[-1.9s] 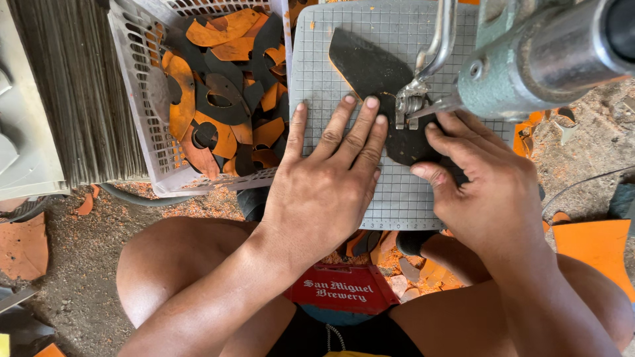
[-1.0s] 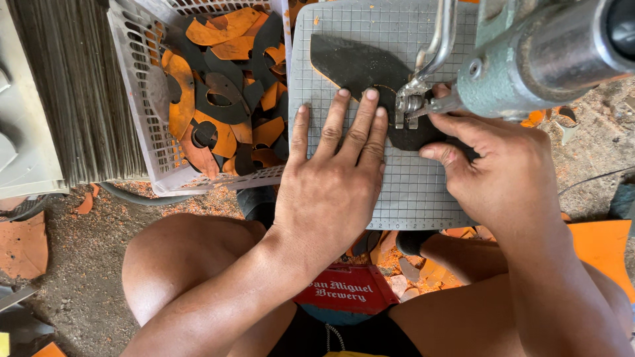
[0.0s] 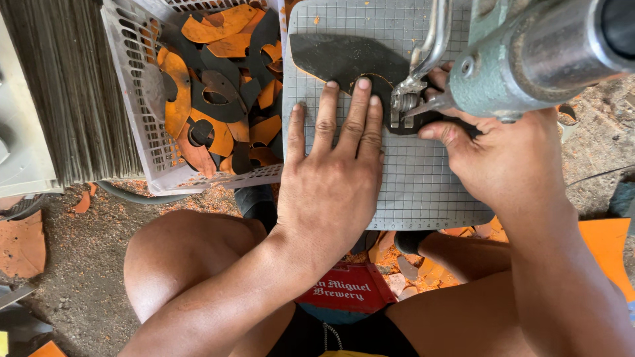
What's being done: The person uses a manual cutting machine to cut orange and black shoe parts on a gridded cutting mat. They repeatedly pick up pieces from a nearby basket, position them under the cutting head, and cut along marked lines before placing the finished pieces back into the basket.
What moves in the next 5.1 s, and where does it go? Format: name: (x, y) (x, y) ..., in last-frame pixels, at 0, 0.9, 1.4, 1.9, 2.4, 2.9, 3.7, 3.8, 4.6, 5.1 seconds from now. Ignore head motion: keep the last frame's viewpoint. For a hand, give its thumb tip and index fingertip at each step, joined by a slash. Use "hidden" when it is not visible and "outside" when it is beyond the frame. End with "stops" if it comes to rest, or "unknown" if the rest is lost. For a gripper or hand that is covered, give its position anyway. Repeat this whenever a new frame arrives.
black curved shoe piece: (377, 60) (370, 54) (367, 37) (294, 23) (180, 98) stops
brown curved shoe piece: hidden hidden hidden hidden hidden hidden (426, 182) (418, 183) (394, 147) (394, 142)
left hand: (368, 152)/(369, 102) (373, 147)/(366, 97) (373, 140)/(368, 92) (251, 82)/(214, 62) (231, 127)/(193, 110) (243, 126)/(200, 116) (337, 165)/(330, 147) (347, 186)/(339, 160) (346, 157)/(349, 102) (349, 150)/(351, 97)
right hand: (418, 134)/(433, 85) (444, 108)/(439, 76) (446, 91)/(435, 59) (492, 58)/(504, 21) (331, 178)/(333, 161) (298, 152)/(300, 136) (382, 251)/(377, 215) (413, 233)/(411, 196) (416, 187)/(428, 164) (413, 181)/(425, 161)

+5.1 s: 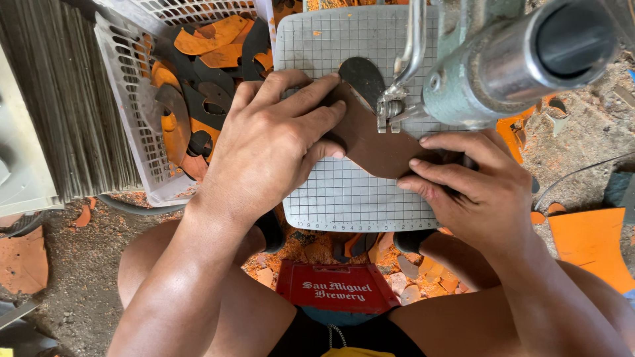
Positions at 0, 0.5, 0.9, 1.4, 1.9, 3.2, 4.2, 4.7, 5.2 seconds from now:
brown curved shoe piece: (382, 147) (387, 144) (390, 144) (393, 142) (394, 137) (389, 135) (388, 123) stops
left hand: (340, 156)/(339, 105) (345, 162)/(337, 114) (353, 168)/(340, 136) (367, 174)/(353, 152) (380, 173)/(366, 159) (361, 200)/(355, 166) (397, 191)/(382, 163) (381, 172)/(356, 151) (315, 160)/(354, 132)
right hand: (403, 183)/(413, 163) (420, 167)/(424, 150) (441, 149)/(444, 129) (434, 128)/(455, 105) (436, 107)/(454, 89) (404, 153)/(419, 129) (410, 126)/(416, 104) (412, 119)/(415, 96) (362, 192)/(402, 164)

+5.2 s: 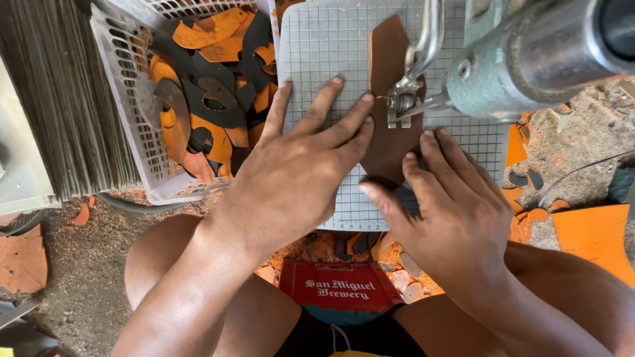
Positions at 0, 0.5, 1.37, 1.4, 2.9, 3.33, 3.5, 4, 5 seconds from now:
brown curved shoe piece: (394, 114) (391, 106) (385, 87) (385, 86) (360, 73) (358, 74) (357, 73) (353, 71) (349, 68)
left hand: (321, 156)/(362, 126) (328, 170)/(365, 125) (332, 165)/(362, 122) (331, 164)/(362, 122) (334, 161)/(358, 107) (332, 162)/(354, 107) (333, 164)/(355, 105) (330, 162)/(356, 108) (329, 158)/(346, 102)
right hand: (370, 190)/(412, 160) (391, 181)/(417, 147) (409, 164)/(423, 129) (409, 164)/(424, 128) (421, 143)/(423, 117) (420, 136)/(422, 117) (420, 133)/(422, 116) (434, 120)/(425, 105) (421, 106)/(430, 89)

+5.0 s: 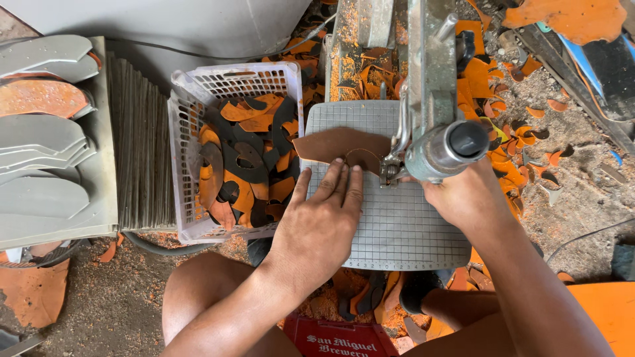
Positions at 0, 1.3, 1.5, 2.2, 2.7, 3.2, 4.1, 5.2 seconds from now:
brown curved shoe piece: (357, 142) (253, 150) stops
small brown crescent offcut: (365, 160) (345, 157) (345, 157) (345, 157) (345, 157) (373, 113) hidden hidden
black and orange shoe piece: hidden hidden hidden hidden (413, 300) (386, 231) (379, 199) (379, 197)
left hand: (336, 207)/(351, 168) (274, 162)/(257, 144) (278, 148)/(262, 140) (272, 162)/(251, 160) (383, 296)/(377, 245) (341, 159)/(340, 135) (348, 211)/(355, 176) (351, 211)/(356, 177)
right hand: (407, 174)/(413, 162) (384, 263)/(388, 262) (384, 251)/(388, 247) (400, 266)/(395, 238) (450, 325)/(450, 275) (427, 263)/(429, 245) (406, 233)/(412, 215) (410, 227)/(414, 211)

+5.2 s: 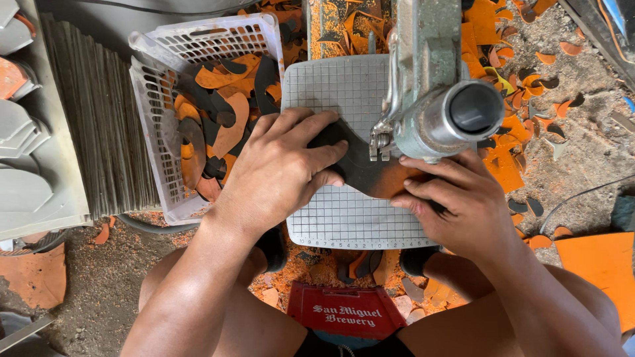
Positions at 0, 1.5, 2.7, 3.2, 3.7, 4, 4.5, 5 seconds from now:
black and orange shoe piece: (369, 171) (381, 169) (377, 171) (370, 173) (372, 170) (376, 168) (378, 155) (376, 148)
left hand: (339, 188)/(342, 149) (361, 195)/(351, 167) (356, 218)/(358, 177) (334, 213)/(338, 183) (347, 217)/(347, 187) (358, 219)/(356, 187) (375, 218)/(371, 187) (386, 213)/(379, 180)
right hand: (405, 202)/(409, 184) (423, 164)/(426, 151) (431, 145)/(432, 130) (387, 201)/(398, 172) (389, 190)/(401, 164) (392, 184)/(402, 159) (399, 171)/(403, 147) (401, 159)/(403, 141)

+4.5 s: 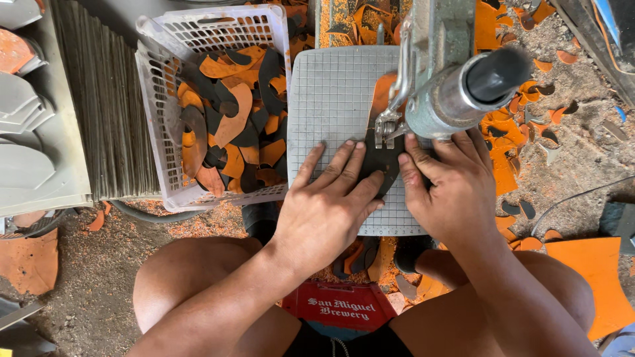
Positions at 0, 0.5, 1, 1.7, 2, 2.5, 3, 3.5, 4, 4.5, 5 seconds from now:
black and orange shoe piece: (383, 144) (381, 137) (380, 134) (378, 135) (378, 129) (375, 125) (374, 120) (370, 113) (367, 107) (366, 104) (362, 101)
left hand: (378, 205)/(375, 174) (388, 201)/(383, 168) (399, 196)/(389, 162) (332, 194)/(349, 152) (355, 202)/(359, 154) (356, 196)/(359, 151) (359, 195)/(361, 148) (357, 187)/(362, 149) (355, 179)/(361, 145) (344, 174)/(361, 142) (345, 173)/(362, 140)
right hand: (403, 161)/(407, 137) (405, 149)/(407, 131) (406, 139)/(406, 125) (358, 205)/(387, 183) (372, 197)/(393, 181) (382, 191)/(396, 171) (393, 181)/(403, 161) (398, 172)/(408, 153) (401, 164)/(409, 150) (406, 158)/(406, 147) (403, 150)/(408, 139)

